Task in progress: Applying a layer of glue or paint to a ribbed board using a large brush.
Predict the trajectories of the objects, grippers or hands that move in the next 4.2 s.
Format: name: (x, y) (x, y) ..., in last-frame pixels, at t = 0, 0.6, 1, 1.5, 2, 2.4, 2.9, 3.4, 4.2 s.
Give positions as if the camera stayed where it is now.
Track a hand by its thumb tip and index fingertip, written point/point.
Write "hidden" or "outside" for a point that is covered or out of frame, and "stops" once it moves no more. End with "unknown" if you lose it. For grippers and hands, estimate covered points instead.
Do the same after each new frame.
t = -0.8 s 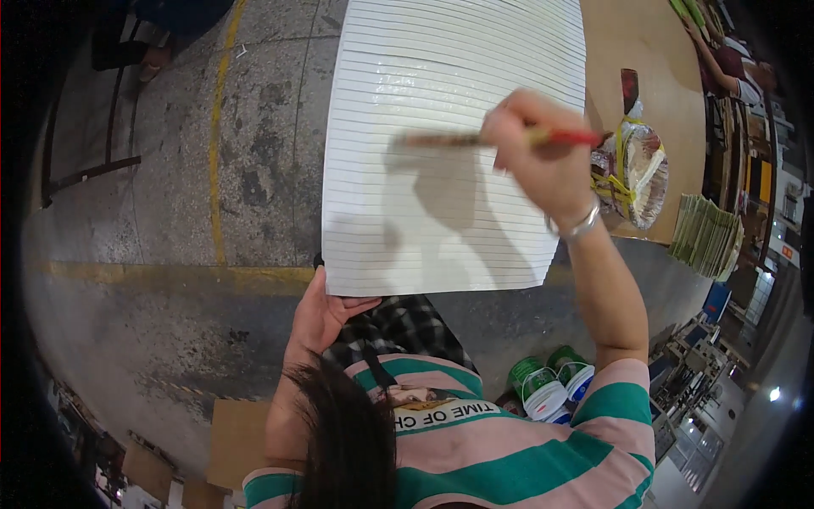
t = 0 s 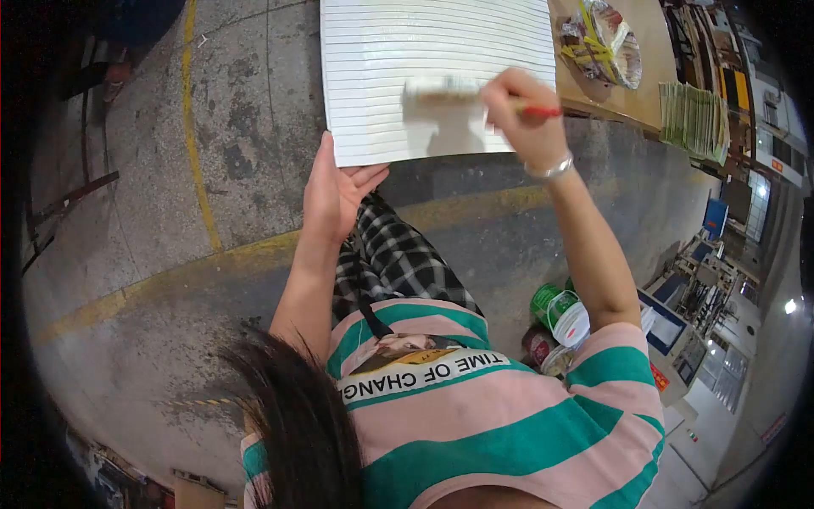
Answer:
wooden brush with red tip: (481, 97) (474, 77) (466, 162) (529, 149) (504, 191) (513, 186) (540, 168) (559, 192) (558, 3)
left hand: (325, 135)/(362, 131) (305, 130)/(358, 123) (290, 139)/(343, 129) (301, 155)/(356, 120) (317, 137)/(361, 115) (317, 141)/(361, 119) (319, 141)/(361, 122) (278, 174)/(325, 157) (131, 237)/(145, 242)
right hand: (485, 92)/(494, 101) (473, 78)/(480, 86) (463, 168)/(474, 171) (532, 153)/(535, 150) (505, 191)/(510, 190) (515, 184)/(520, 184) (548, 174)/(546, 174) (576, 190)/(568, 191) outside/(580, 1)

